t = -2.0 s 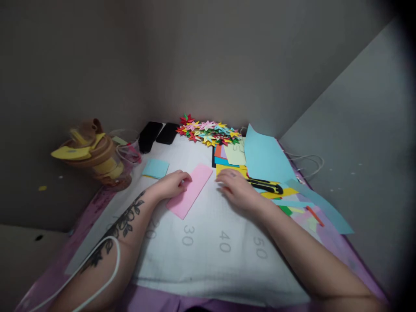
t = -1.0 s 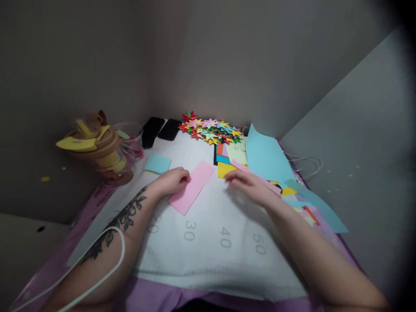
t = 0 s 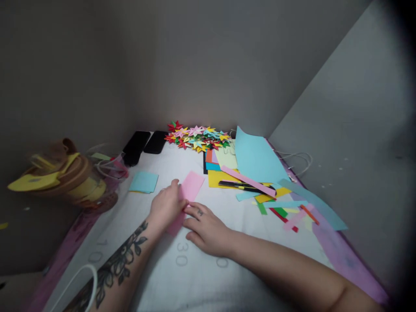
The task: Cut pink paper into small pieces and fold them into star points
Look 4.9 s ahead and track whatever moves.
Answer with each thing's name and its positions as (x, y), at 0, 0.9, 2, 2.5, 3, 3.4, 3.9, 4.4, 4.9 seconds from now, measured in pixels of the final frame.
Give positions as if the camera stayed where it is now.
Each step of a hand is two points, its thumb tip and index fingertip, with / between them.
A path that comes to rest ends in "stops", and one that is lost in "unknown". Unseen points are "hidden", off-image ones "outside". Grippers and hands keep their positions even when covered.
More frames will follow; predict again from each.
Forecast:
folded pink paper sheet: (186, 196) (191, 196) (187, 195) (186, 196) (187, 196) (182, 200) stops
black and yellow utility knife: (246, 186) (246, 186) (259, 189) (241, 185) (238, 191) (232, 189) (232, 190) (235, 193) (233, 197)
left hand: (184, 199)/(178, 184) (193, 209)/(193, 192) (184, 200)/(186, 191) (184, 203)/(186, 195) (187, 202)/(189, 197) (192, 196)/(199, 192) (192, 195)/(199, 186) stops
right hand: (188, 236)/(182, 227) (245, 188)/(239, 180) (249, 186)/(243, 176) (245, 189)/(234, 181) (241, 194)/(228, 186) (234, 194)/(219, 188) (233, 196)/(217, 188) (239, 200)/(222, 191) (238, 204)/(222, 194)

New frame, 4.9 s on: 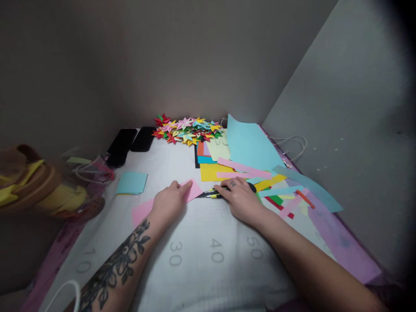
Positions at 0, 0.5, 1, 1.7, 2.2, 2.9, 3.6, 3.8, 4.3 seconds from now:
folded pink paper sheet: (172, 201) (176, 197) (170, 219) (170, 219) stops
black and yellow utility knife: (222, 192) (222, 193) (218, 190) (213, 194) (213, 200) (210, 203) (203, 212) (204, 214) (201, 220)
left hand: (186, 192)/(191, 182) (171, 192)/(176, 189) (174, 204)/(185, 195) (171, 213)/(184, 194) (172, 213)/(184, 194) (172, 216)/(180, 209) (163, 230)/(184, 204) (163, 228)/(184, 204) (166, 222)/(184, 205)
right hand: (231, 196)/(215, 188) (231, 198)/(215, 189) (225, 191)/(211, 186) (222, 194)/(208, 191) (222, 199)/(206, 196) (221, 204)/(203, 200) (215, 213)/(197, 208) (216, 215)/(197, 210) (212, 222)/(193, 216)

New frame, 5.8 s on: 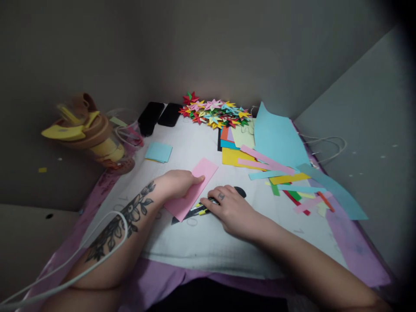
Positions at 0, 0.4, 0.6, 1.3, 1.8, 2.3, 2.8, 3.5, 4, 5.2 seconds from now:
folded pink paper sheet: (192, 190) (192, 190) (192, 190) (197, 183) (193, 185) (190, 177) (200, 179) (196, 178) (195, 177) (192, 180)
black and yellow utility knife: (207, 206) (203, 207) (215, 222) (245, 163) (245, 162) (247, 163) (252, 167) (254, 171) (253, 171) (243, 173)
right hand: (218, 210)/(201, 202) (213, 210)/(197, 203) (226, 216)/(207, 216) (250, 170)/(242, 158) (251, 169)/(244, 157) (253, 170)/(246, 156) (260, 171)/(249, 160) (262, 174)/(248, 165) (261, 174)/(247, 165) (252, 178)/(233, 169)

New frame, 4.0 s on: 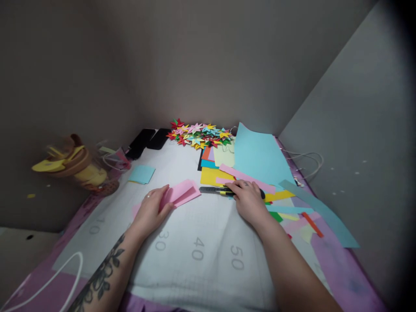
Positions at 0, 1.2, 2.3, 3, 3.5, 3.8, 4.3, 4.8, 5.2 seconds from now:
folded pink paper sheet: (172, 199) (171, 202) (171, 204) (172, 202) (172, 204) (169, 203) (166, 215) (170, 214) (170, 214)
black and yellow utility knife: (231, 192) (220, 194) (223, 200) (222, 200) (220, 199) (219, 193) stops
left hand: (173, 204)/(169, 187) (198, 181)/(199, 168) (198, 182)/(199, 169) (195, 180)/(198, 170) (171, 216)/(172, 196) (175, 204)/(172, 196) (186, 185)/(189, 172) stops
right hand: (239, 196)/(225, 186) (228, 200)/(211, 191) (232, 203)/(214, 194) (232, 206)/(214, 196) (232, 203)/(213, 194) (229, 196)/(212, 189) (227, 195)/(210, 188) (223, 195)/(208, 189) (223, 195)/(208, 189)

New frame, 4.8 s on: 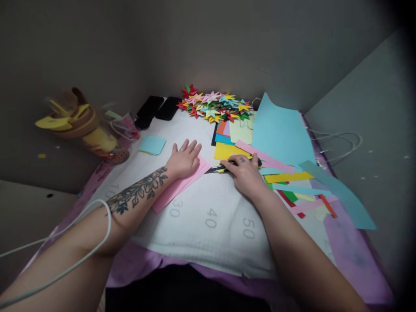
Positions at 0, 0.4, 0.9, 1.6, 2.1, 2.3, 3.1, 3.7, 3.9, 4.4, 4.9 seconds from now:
black and yellow utility knife: (229, 166) (229, 167) (228, 167) (227, 172) (227, 172) (227, 172) (226, 165) (225, 166) (222, 166) (219, 170) (215, 177)
right hand: (237, 170)/(221, 163) (237, 170)/(221, 163) (238, 170)/(220, 164) (237, 176)/(219, 169) (237, 175)/(218, 169) (237, 175)/(218, 168) (234, 167)/(219, 161) (231, 167)/(217, 163) (227, 168)/(214, 164) (224, 172)/(211, 169) (220, 177)/(206, 174)

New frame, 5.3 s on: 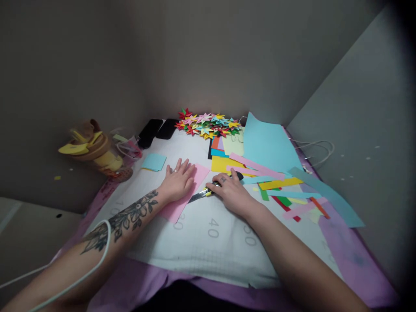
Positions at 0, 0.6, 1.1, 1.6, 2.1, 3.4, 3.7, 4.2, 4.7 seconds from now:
folded pink paper sheet: (183, 195) (185, 195) (186, 194) (186, 194) (189, 184) (183, 175) (187, 182) (181, 178) (183, 196)
black and yellow utility knife: (214, 189) (211, 194) (208, 199) (203, 207) (239, 171) (239, 174) (238, 174) (237, 167) (229, 171)
right hand: (220, 188)/(206, 187) (217, 194)/(202, 192) (213, 199)/(198, 197) (214, 204)/(196, 204) (247, 177)/(236, 166) (246, 180)/(235, 168) (245, 179)/(234, 167) (246, 176)/(235, 162) (242, 177)/(226, 167)

